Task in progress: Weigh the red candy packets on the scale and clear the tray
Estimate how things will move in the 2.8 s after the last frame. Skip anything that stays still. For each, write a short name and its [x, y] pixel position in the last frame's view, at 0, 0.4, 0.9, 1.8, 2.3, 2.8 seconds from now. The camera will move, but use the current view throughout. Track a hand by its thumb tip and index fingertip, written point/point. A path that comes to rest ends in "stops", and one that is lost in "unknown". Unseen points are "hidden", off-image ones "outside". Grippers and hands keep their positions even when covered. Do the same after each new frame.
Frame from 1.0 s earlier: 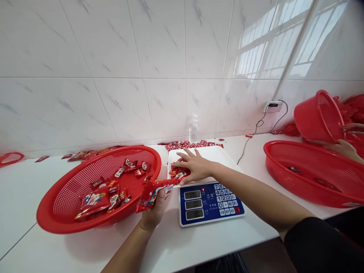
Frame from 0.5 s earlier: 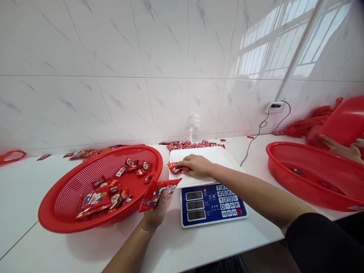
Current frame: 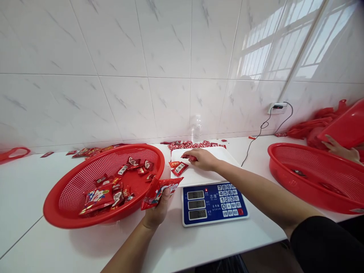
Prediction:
bunch of small red candy packets: [179, 167] [177, 165] [176, 164] [175, 163] [175, 162] [184, 155]
left hand: [168, 189]/[167, 179] [169, 190]/[168, 184] [169, 191]/[170, 183] [171, 191]/[172, 185] stops
right hand: [191, 161]/[183, 156] [178, 169]/[173, 161] [179, 178]/[171, 163] [179, 172]/[172, 163] [176, 169]/[172, 162] [188, 160]/[181, 153]

